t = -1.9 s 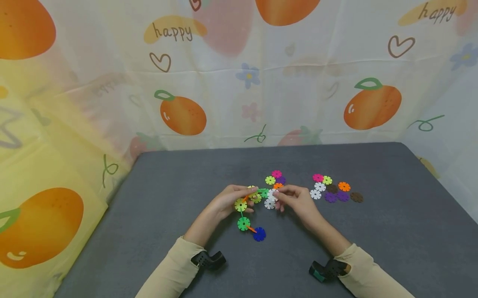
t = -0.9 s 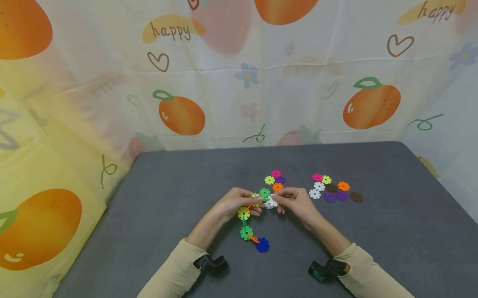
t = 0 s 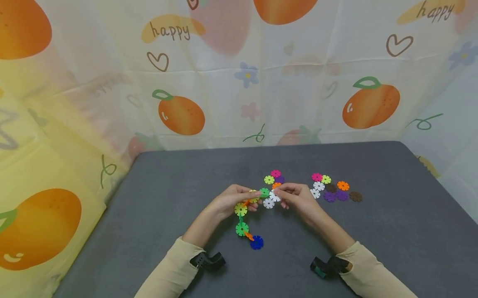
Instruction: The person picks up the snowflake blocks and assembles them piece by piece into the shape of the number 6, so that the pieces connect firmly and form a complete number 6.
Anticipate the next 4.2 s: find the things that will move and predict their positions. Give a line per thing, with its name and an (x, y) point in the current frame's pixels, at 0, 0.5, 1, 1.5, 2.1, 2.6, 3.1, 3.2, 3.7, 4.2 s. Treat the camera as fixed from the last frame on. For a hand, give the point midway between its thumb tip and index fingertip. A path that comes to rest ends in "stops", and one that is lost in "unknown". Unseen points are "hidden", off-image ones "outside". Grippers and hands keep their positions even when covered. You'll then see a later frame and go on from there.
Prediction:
white snowflake block: (274, 195) (273, 197) (271, 196) (267, 194) (262, 194) (258, 193) (259, 192) (259, 193) stops
right hand: (270, 192) (268, 194) (267, 192) (267, 199) (266, 204) (268, 198) (266, 198) stops

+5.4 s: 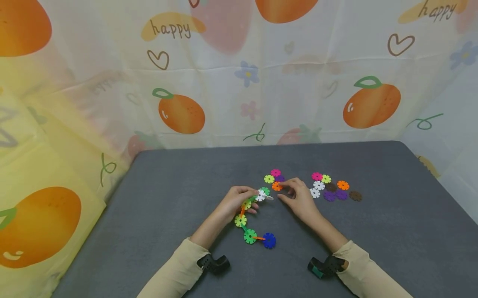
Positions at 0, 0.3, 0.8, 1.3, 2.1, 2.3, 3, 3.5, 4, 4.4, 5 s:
white snowflake block: (260, 195) (260, 195) (259, 196) (255, 192) (256, 196) (257, 196) (256, 193) (252, 193) stops
white snowflake block: (267, 197) (267, 197) (267, 197) (263, 194) (265, 197) (265, 197) (264, 195) (258, 190) stops
orange snowflake block: (277, 186) (276, 190) (278, 189) (275, 194) (274, 197) (274, 197) (273, 195) (267, 190) stops
right hand: (273, 190) (272, 192) (274, 190) (272, 191) (270, 194) (269, 194) (269, 192) (267, 191) (264, 191) (263, 191) (270, 193)

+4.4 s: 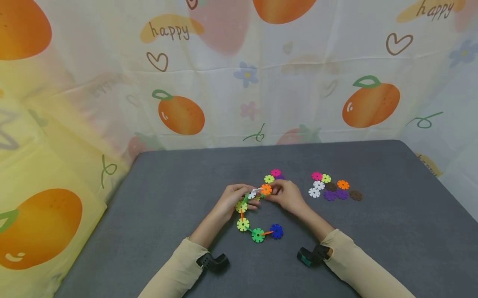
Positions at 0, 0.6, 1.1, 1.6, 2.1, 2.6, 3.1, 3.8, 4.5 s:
white snowflake block: (252, 193) (249, 195) (246, 199) (246, 201) (247, 202) (245, 199) (247, 201) (246, 200) (247, 205)

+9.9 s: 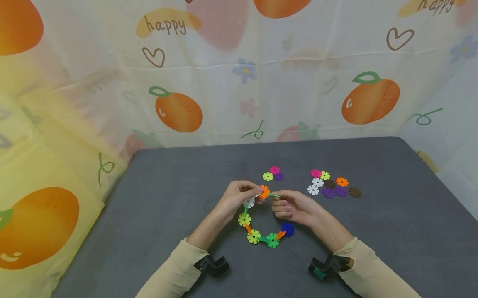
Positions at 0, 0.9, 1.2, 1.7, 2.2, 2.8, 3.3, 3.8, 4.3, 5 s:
white snowflake block: (249, 202) (244, 201) (246, 199) (246, 201) (246, 202) (234, 200) (235, 201) (237, 203) (239, 205) (243, 208)
white snowflake block: (256, 195) (251, 194) (252, 193) (253, 194) (252, 196) (239, 194) (239, 195) hidden hidden hidden
orange snowflake block: (264, 192) (259, 191) (260, 189) (261, 190) (260, 192) (245, 190) (247, 190) (250, 191) (252, 192) (254, 195)
green snowflake block: (274, 195) (269, 191) (269, 189) (270, 190) (269, 192) (254, 186) (255, 187) (260, 192) (262, 194) (265, 195)
yellow-green snowflake block: hidden hidden hidden hidden hidden (254, 195) (260, 196) (272, 193) stops
left hand: (258, 190) (255, 188) (256, 189) (257, 187) (255, 190) (244, 188) (248, 186) (253, 191) (256, 193) (259, 195)
right hand: (273, 195) (265, 193) (267, 193) (266, 192) (264, 194) (253, 194) (259, 197) (269, 192) stops

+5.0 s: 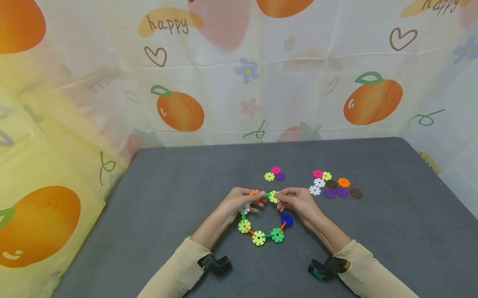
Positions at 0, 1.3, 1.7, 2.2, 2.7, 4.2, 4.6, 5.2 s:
multicolored snowflake block chain: (251, 232) (260, 235) (262, 237) (258, 235) (257, 232) (256, 243) (253, 243) (259, 234)

